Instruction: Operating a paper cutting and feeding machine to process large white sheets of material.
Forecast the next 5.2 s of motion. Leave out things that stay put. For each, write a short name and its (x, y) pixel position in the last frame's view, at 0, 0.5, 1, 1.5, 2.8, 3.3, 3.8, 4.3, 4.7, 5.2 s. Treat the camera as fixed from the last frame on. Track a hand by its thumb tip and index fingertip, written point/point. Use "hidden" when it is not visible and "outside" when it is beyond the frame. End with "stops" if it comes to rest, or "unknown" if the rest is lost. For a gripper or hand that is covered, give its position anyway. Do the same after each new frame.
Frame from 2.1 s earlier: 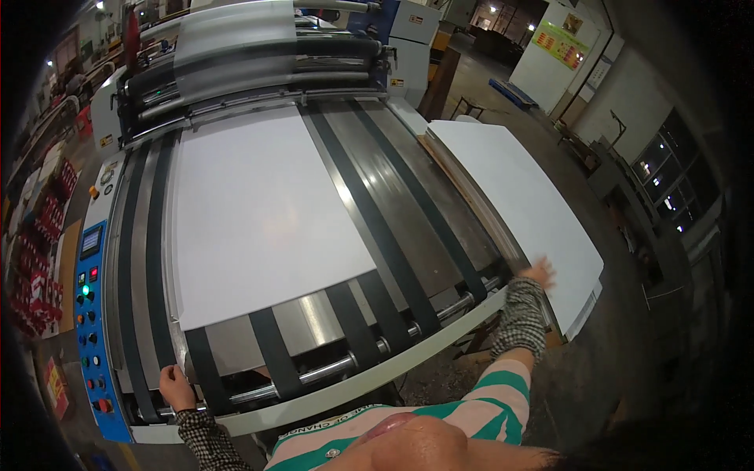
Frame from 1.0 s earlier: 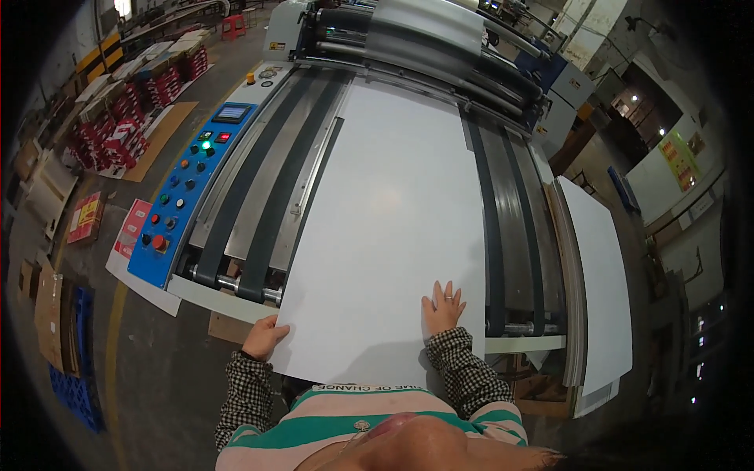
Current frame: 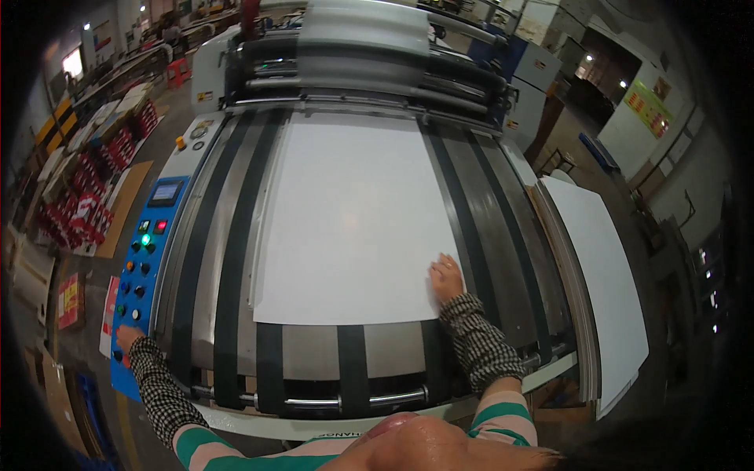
large white sheet: (353, 214) (370, 185) (370, 185) (370, 185) hidden hidden hidden hidden hidden hidden
large white sheet: (603, 283) (601, 284) (474, 333) (360, 319) (355, 197) (355, 197) (355, 197) hidden hidden hidden
large white sheet: hidden hidden (614, 300) (614, 300) (605, 308) (431, 414) (328, 346) (330, 300) (332, 262) (406, 238)
left hand: (129, 329)/(126, 330) (167, 285)/(158, 280) (358, 385)/(358, 368) (279, 413)/(280, 402) (170, 329)/(163, 328) (138, 324)/(132, 321) (135, 325)/(133, 323) (134, 329)/(126, 328) (148, 335)/(139, 332) (192, 328)/(180, 325)
right hand: (435, 270)/(437, 263) (580, 349)/(588, 345) (393, 344)/(390, 341) (416, 348)/(427, 326) (554, 356)/(558, 354) (367, 357)/(367, 347) (396, 356)/(418, 334) unknown

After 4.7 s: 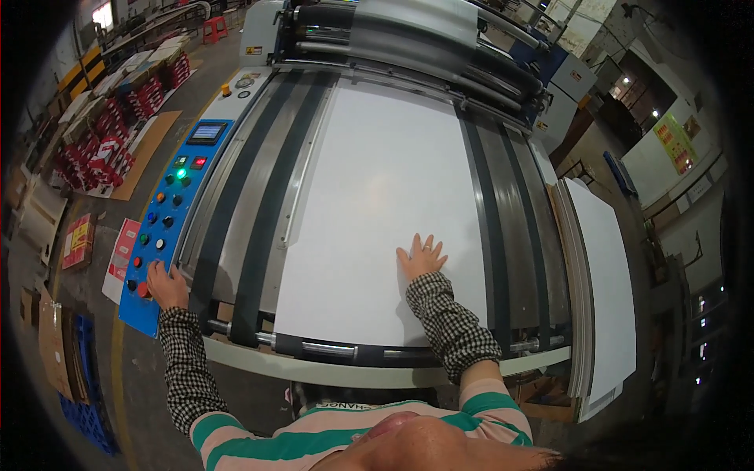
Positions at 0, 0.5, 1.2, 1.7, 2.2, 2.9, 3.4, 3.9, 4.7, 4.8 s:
large white sheet: (383, 206) (454, 194) (454, 194) (454, 194) (454, 194) hidden hidden hidden hidden hidden
large white sheet: (607, 283) (607, 283) (526, 317) (415, 303) (387, 291) (399, 233) (416, 196) stops
large white sheet: hidden hidden (612, 294) (612, 294) (612, 294) (612, 294) (611, 293) (559, 314) (426, 271) (426, 271)
left hand: (170, 266)/(160, 263) (220, 261)/(208, 258) (409, 356)/(409, 342) (307, 356)/(309, 348) (285, 378)/(287, 371) (251, 310)/(250, 309) (217, 305)/(218, 313) (174, 264)/(163, 257) (158, 249)/(156, 249) (159, 250)/(156, 249)
right hand: (401, 251)/(420, 237) (576, 313)/(586, 309) (439, 306)/(438, 304) (447, 324)/(459, 308) (427, 332)/(439, 313) (435, 276)/(438, 264) (582, 355)/(588, 354) (476, 311)/(477, 308) (431, 325)/(453, 310) (430, 325)/(452, 310)

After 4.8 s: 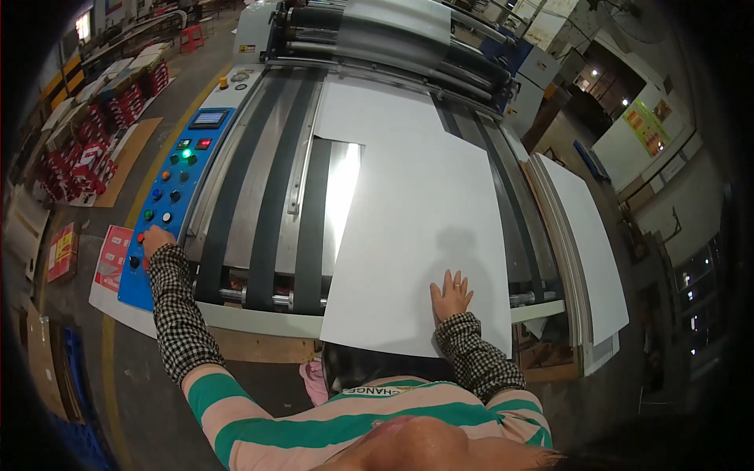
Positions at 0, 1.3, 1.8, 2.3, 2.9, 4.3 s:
large white sheet: (422, 239) (379, 195) (367, 196) (375, 101) stops
left hand: (160, 232)/(156, 233) (155, 238)/(149, 241) (150, 229)/(145, 231) (282, 159)/(274, 159) (382, 144)/(372, 135) (554, 165)/(546, 171)
right hand: (433, 286)/(451, 272) (396, 258)/(412, 239) (397, 230)/(400, 223) (589, 337)/(588, 351) (612, 327)/(606, 342) (622, 393)/(612, 398)

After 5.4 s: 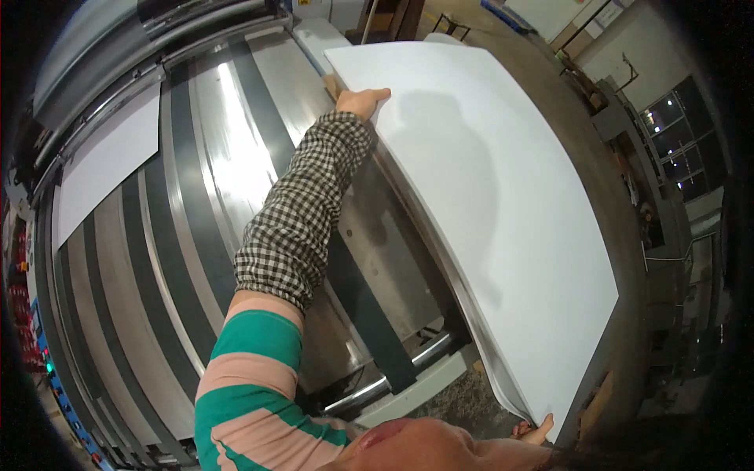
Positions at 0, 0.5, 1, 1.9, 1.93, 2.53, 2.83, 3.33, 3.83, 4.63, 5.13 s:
stack of white sheets: (501, 212) (514, 202) (468, 243) stops
large white sheet: hidden (546, 252) (107, 461) hidden hidden (42, 348) hidden (33, 329) (28, 324) stops
large white sheet: hidden hidden (447, 241) (447, 241) (447, 241) (447, 241) (447, 241) (447, 241) (447, 241) (446, 250) (374, 331)
left hand: (385, 94)/(366, 102) (372, 174)/(343, 159) (177, 384)/(176, 369) (117, 398)/(103, 388) (117, 399)/(103, 388) (96, 416)/(89, 411) (87, 435)/(83, 434) (100, 461)/(100, 464) unknown
right hand: (554, 412)/(538, 411) (491, 324)/(525, 288) (177, 292)/(188, 287) unknown

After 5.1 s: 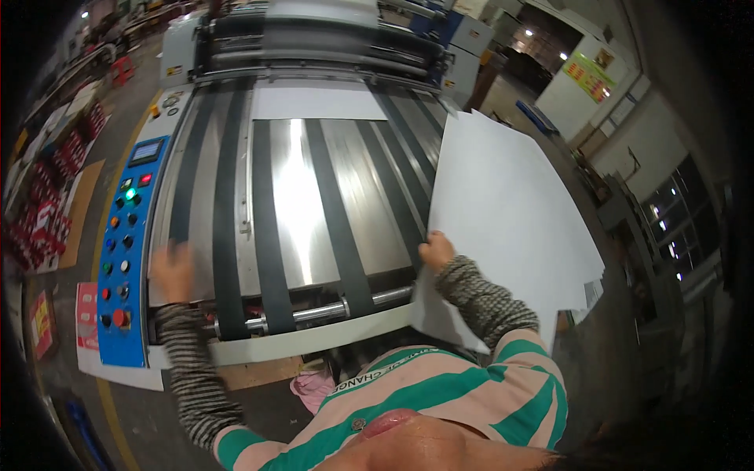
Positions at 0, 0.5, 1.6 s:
large white sheet: (495, 230) (358, 185) (322, 129)
left hand: (186, 248)/(172, 243) (285, 286)/(285, 278) (284, 244)/(274, 238)
right hand: (425, 245)/(428, 243) (369, 225)/(381, 210) (376, 179)/(378, 175)

